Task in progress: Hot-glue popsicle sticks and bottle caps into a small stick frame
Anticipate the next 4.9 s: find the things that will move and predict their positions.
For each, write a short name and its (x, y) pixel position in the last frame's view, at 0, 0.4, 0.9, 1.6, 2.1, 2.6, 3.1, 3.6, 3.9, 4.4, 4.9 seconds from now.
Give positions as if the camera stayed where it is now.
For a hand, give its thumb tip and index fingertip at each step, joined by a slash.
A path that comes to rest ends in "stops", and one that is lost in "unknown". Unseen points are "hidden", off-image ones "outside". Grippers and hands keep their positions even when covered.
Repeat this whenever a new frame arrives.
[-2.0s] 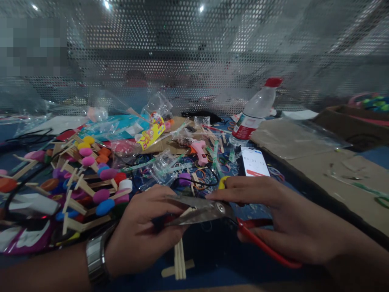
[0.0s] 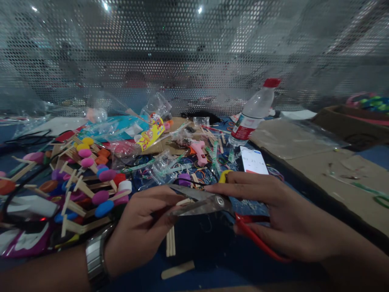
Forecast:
scissors with red and yellow handles: (226, 204) (225, 207) (225, 206) (224, 211) (229, 202) (223, 205) (225, 199) (229, 207) (232, 219) (229, 219) (234, 224)
popsicle stick frame with orange cap: (171, 232) (169, 233) (169, 234) (174, 240) (172, 240) (171, 235) (172, 234) (167, 242) (169, 259) stops
left hand: (183, 205)/(194, 215) (181, 208)/(197, 215) (184, 207)/(190, 221) (189, 217)/(195, 234) (190, 210)/(191, 226) (186, 208)/(187, 227) (186, 205)/(184, 223) (197, 220)/(200, 241) (201, 237)/(205, 266) (204, 243)/(210, 269) (206, 239)/(210, 275)
right hand: (236, 214)/(202, 190) (233, 216)/(202, 192) (236, 220)/(203, 194) (236, 223)/(204, 203) (231, 218)/(207, 191) (231, 214)/(202, 193) (231, 207)/(204, 189) (234, 226)/(207, 196) (238, 238)/(205, 209) (238, 235)/(204, 213) (242, 247)/(205, 216)

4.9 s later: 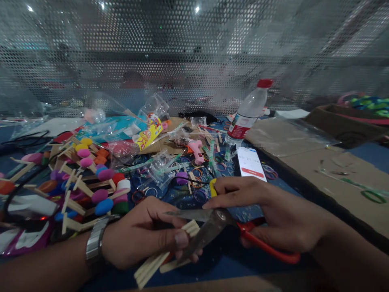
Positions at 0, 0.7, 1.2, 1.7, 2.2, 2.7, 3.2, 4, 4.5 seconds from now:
scissors with red and yellow handles: (227, 218) (223, 207) (221, 209) (221, 206) (227, 215) (225, 223) (221, 230) (223, 229) (224, 226)
popsicle stick frame with orange cap: (167, 254) (170, 245) (170, 244) (169, 240) (166, 253) (164, 262) (160, 264) stops
left hand: (200, 231)/(206, 266) (184, 220)/(192, 234) (185, 218)/(198, 228) (182, 213)/(191, 227) (196, 230)/(196, 261) (199, 244)/(200, 274) (199, 251)/(188, 283) (198, 254)/(195, 280) (196, 250)/(207, 276)
right hand: (235, 239)/(201, 211) (229, 221)/(200, 198) (228, 223)/(199, 199) (225, 221)/(197, 194) (234, 234)/(199, 203) (234, 235)/(198, 212) (233, 242)/(196, 218) (234, 241)/(199, 220) (232, 237)/(197, 214)

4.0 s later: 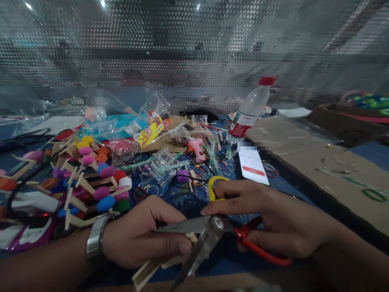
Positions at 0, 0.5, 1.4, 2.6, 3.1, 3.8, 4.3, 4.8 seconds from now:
scissors with red and yellow handles: (224, 225) (225, 223) (224, 220) (229, 223) (230, 223) (226, 189) (229, 177) (260, 212)
popsicle stick frame with orange cap: (163, 260) (163, 258) (164, 259) (164, 261) (167, 261) (169, 249) (167, 221) (169, 217)
left hand: (200, 249)/(196, 275) (198, 245)/(209, 271) (201, 246)/(213, 278) (206, 242)/(208, 277) (206, 237)/(209, 276) (203, 230)/(206, 244) (190, 198)/(184, 189) (187, 193)/(179, 195)
right hand: (235, 237)/(201, 216) (233, 233)/(199, 211) (235, 228)/(199, 209) (238, 234)/(204, 216) (241, 236)/(202, 217) (230, 208)/(205, 193) (227, 191)/(216, 170) (261, 233)/(240, 199)

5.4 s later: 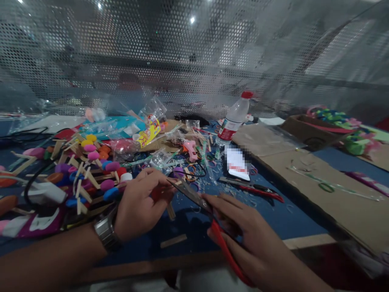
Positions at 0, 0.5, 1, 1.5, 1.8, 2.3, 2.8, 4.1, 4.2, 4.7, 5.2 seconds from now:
scissors with red and yellow handles: (209, 209) (206, 213) (205, 213) (206, 216) (205, 214) (203, 213) (212, 208) (224, 209) stops
popsicle stick frame with orange cap: (170, 200) (169, 198) (168, 198) (168, 198) (167, 197) (165, 198) (167, 202) (166, 194) (165, 197) (173, 217) (173, 213)
pink hot glue gun: (190, 149) (190, 149) (190, 149) (190, 149) (190, 149) (190, 149) (190, 149) (190, 149) (190, 149) (190, 149) (193, 134)
left hand: (171, 187)/(172, 191) (169, 185)/(170, 195) (170, 186)/(173, 196) (170, 185)/(172, 195) (170, 184)/(176, 194) (171, 185)/(169, 197) (173, 184)/(172, 191) (181, 174)/(179, 182) (181, 176)/(180, 183) (188, 198)/(192, 201) (188, 194)/(189, 200)
right hand: (211, 224)/(197, 196) (210, 226)/(197, 193) (208, 231)/(195, 196) (208, 231)/(195, 196) (208, 230)/(196, 194) (208, 229)/(193, 198) (214, 224)/(204, 197) (219, 173)/(210, 174) (227, 165)/(221, 168) (196, 152)/(200, 157) (191, 140)/(195, 145)

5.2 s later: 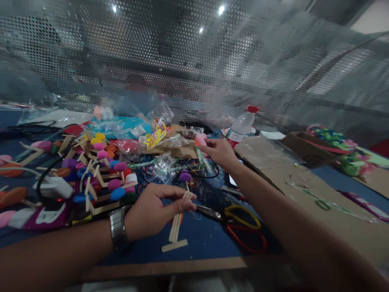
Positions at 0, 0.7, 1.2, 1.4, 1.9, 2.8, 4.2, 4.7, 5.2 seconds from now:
popsicle stick frame with orange cap: (179, 217) (174, 197) (176, 201) (176, 199) (178, 207) (183, 214) stops
pink hot glue gun: (199, 140) (225, 151) (235, 148) (257, 139) (221, 155) (212, 163) stops
left hand: (195, 199)/(195, 205) (189, 176)/(185, 184) (192, 182)/(187, 195) (191, 179)/(186, 193) (195, 187)/(191, 199) (201, 200)/(195, 211) stops
right hand: (196, 147)/(199, 151) (215, 156)/(212, 155) (221, 156)/(214, 149) (249, 142)/(220, 142) (209, 165)/(208, 158) (203, 172)/(208, 167) (203, 172)/(211, 169) stops

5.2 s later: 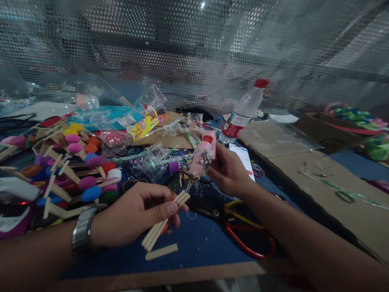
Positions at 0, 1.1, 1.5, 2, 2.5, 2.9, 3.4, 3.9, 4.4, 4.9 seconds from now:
popsicle stick frame with orange cap: (165, 221) (163, 219) (163, 219) (163, 219) (164, 220) (164, 220) (164, 225) (164, 248) (163, 219) (163, 216)
pink hot glue gun: (202, 157) (203, 157) (203, 157) (204, 158) (204, 158) (204, 160) (202, 145) (172, 150) (211, 141) (210, 154)
purple bottle cap: (175, 167) (175, 167) (175, 167) (175, 167) (175, 167) (175, 167) (175, 167) (172, 169) (190, 168) (189, 181)
left hand: (187, 203)/(181, 217) (185, 204)/(184, 216) (185, 203)/(185, 214) (185, 202)/(185, 215) (187, 205)/(185, 215) (187, 205)/(184, 219) (188, 213)/(188, 223) (192, 236)/(191, 250) (186, 202)/(185, 210) (185, 201)/(183, 208)
right hand: (197, 165)/(206, 161) (198, 165)/(206, 161) (198, 165)/(207, 161) (199, 165)/(208, 161) (200, 166)/(206, 159) (199, 167)/(206, 159) (187, 166)/(195, 153) (169, 174)/(172, 160) (196, 164)/(183, 160) (202, 178)/(187, 176)

